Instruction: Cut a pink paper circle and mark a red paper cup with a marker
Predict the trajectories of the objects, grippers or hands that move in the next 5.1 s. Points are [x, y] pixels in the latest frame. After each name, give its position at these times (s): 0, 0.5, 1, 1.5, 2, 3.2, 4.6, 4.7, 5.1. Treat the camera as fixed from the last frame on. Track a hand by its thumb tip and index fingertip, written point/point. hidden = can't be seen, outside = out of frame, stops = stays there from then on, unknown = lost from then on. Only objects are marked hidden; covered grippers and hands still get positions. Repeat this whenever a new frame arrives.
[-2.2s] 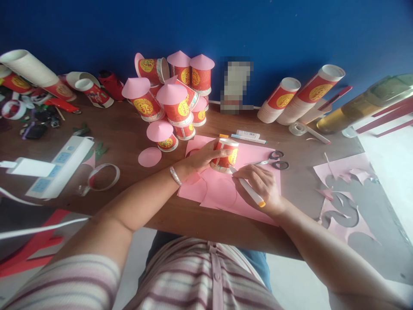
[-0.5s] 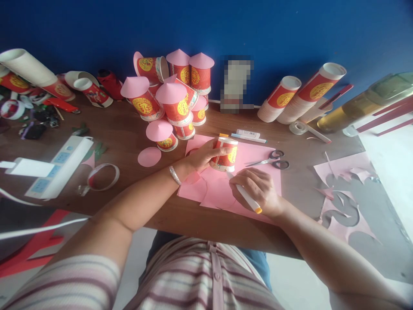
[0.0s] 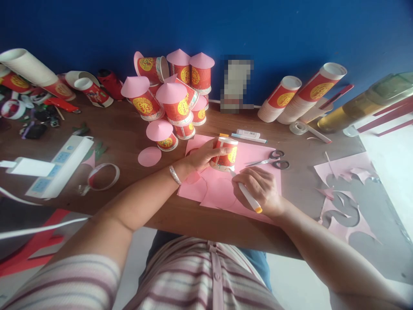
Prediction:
right hand: [239, 179]/[234, 185] [235, 182]/[229, 187] [234, 179]/[228, 183] [232, 180]/[228, 186] [230, 185]/[228, 191] [233, 185]/[228, 189] [236, 178]/[233, 183] stops

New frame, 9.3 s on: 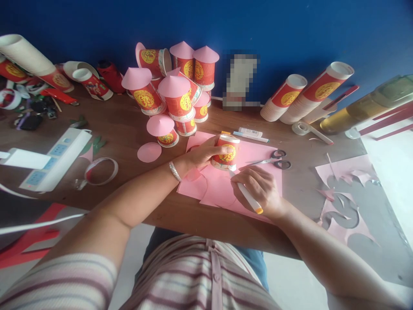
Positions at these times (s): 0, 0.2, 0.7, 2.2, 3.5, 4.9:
left hand: [237, 150]/[236, 150] [236, 150]/[236, 149] [234, 148]/[236, 147] [236, 150]/[234, 149] [233, 146]/[236, 139] [237, 152]/[232, 145]
right hand: [236, 178]/[232, 185] [237, 178]/[233, 184] [240, 179]/[236, 186] [235, 180]/[232, 185] [232, 186]/[228, 191] [235, 178]/[233, 182]

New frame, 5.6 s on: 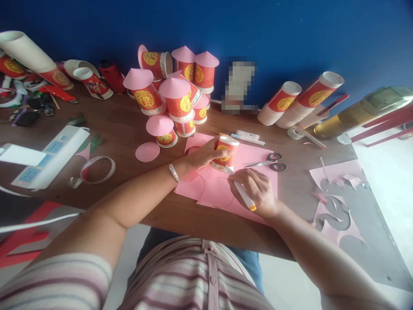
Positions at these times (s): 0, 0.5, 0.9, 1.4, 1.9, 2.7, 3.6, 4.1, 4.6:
right hand: [233, 179]/[230, 182] [233, 178]/[229, 182] [235, 179]/[232, 182] [235, 177]/[230, 180] [235, 178]/[230, 181] [235, 179]/[231, 182] [234, 178]/[231, 182] [231, 183]/[227, 189] [227, 187]/[223, 191]

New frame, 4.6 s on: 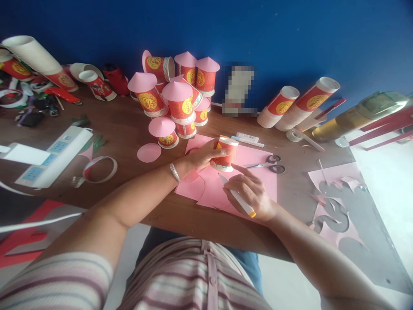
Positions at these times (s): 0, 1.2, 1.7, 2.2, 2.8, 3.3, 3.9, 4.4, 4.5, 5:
white marker with orange end: [239, 198] [242, 191] [241, 195] [240, 194] [240, 194] [243, 195] stops
right hand: [227, 187]/[223, 191] [234, 179]/[229, 181] [230, 181]/[227, 185] [231, 179]/[228, 183] stops

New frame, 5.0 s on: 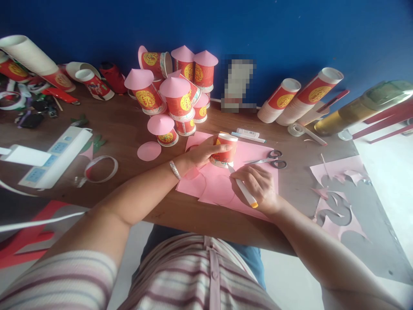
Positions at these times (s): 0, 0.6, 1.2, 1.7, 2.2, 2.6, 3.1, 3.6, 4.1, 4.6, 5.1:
left hand: [234, 147]/[232, 147] [234, 148]/[232, 147] [228, 142]/[234, 137] [236, 149]/[233, 144] [236, 149]/[231, 146] [237, 150]/[232, 144] [237, 150]/[232, 144] [236, 150]/[233, 144] [237, 149]/[232, 147] [235, 149]/[231, 145] [235, 148]/[232, 143]
right hand: [235, 176]/[230, 179] [235, 176]/[231, 180] [233, 180]/[230, 186] [226, 184]/[225, 189] [234, 174]/[230, 176] stops

